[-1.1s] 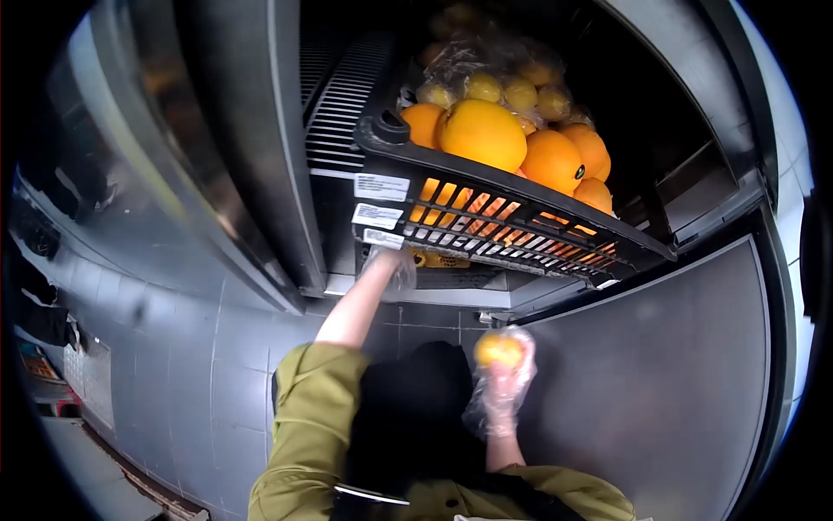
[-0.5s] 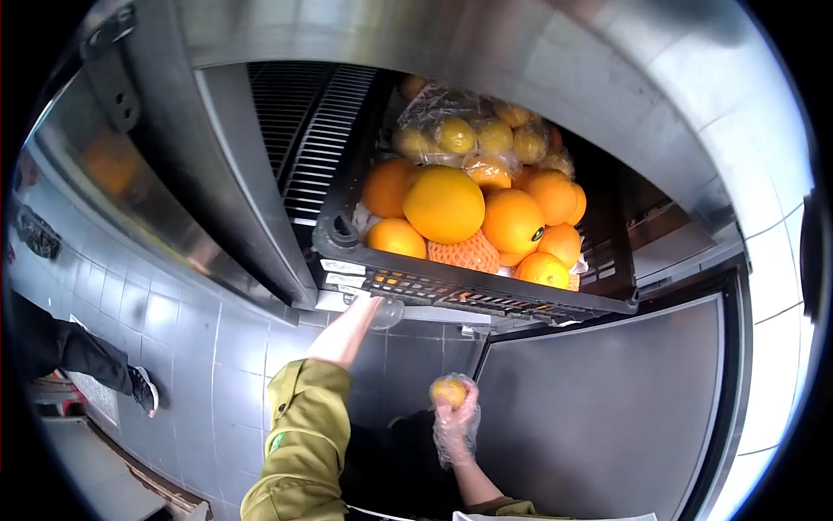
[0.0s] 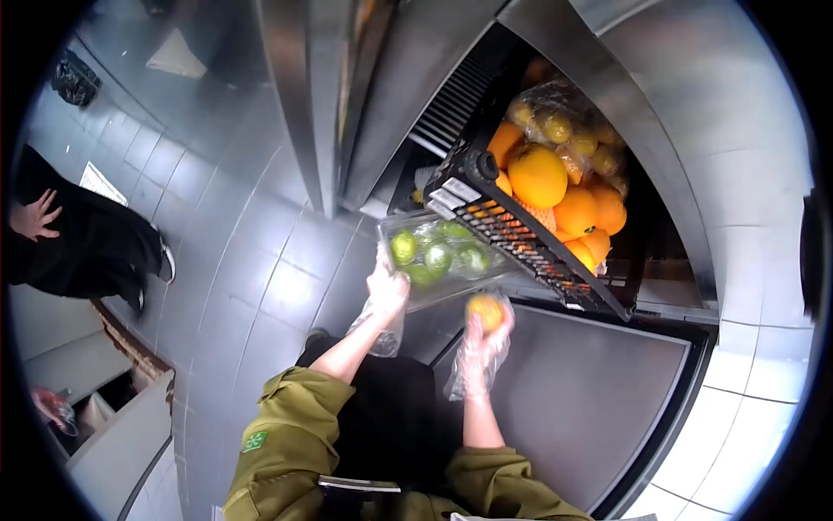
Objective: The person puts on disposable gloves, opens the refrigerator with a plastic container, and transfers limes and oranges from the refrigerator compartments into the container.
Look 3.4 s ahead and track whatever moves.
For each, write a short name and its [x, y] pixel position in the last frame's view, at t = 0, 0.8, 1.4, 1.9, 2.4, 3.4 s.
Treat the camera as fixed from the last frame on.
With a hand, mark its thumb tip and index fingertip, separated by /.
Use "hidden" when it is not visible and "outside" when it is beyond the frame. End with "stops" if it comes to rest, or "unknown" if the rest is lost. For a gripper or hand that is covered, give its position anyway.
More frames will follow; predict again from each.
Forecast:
yellow citrus fruit: [484, 313] [135, 424] [36, 285] hidden hidden hidden
clear plastic container of limes: [442, 258] [175, 433] [50, 259] hidden hidden hidden
left hand: [399, 274]/[382, 241] [132, 481]/[113, 449] [60, 375]/[55, 355] unknown
right hand: [471, 317]/[496, 302] [592, 502]/[603, 494] [75, 127]/[84, 124] unknown

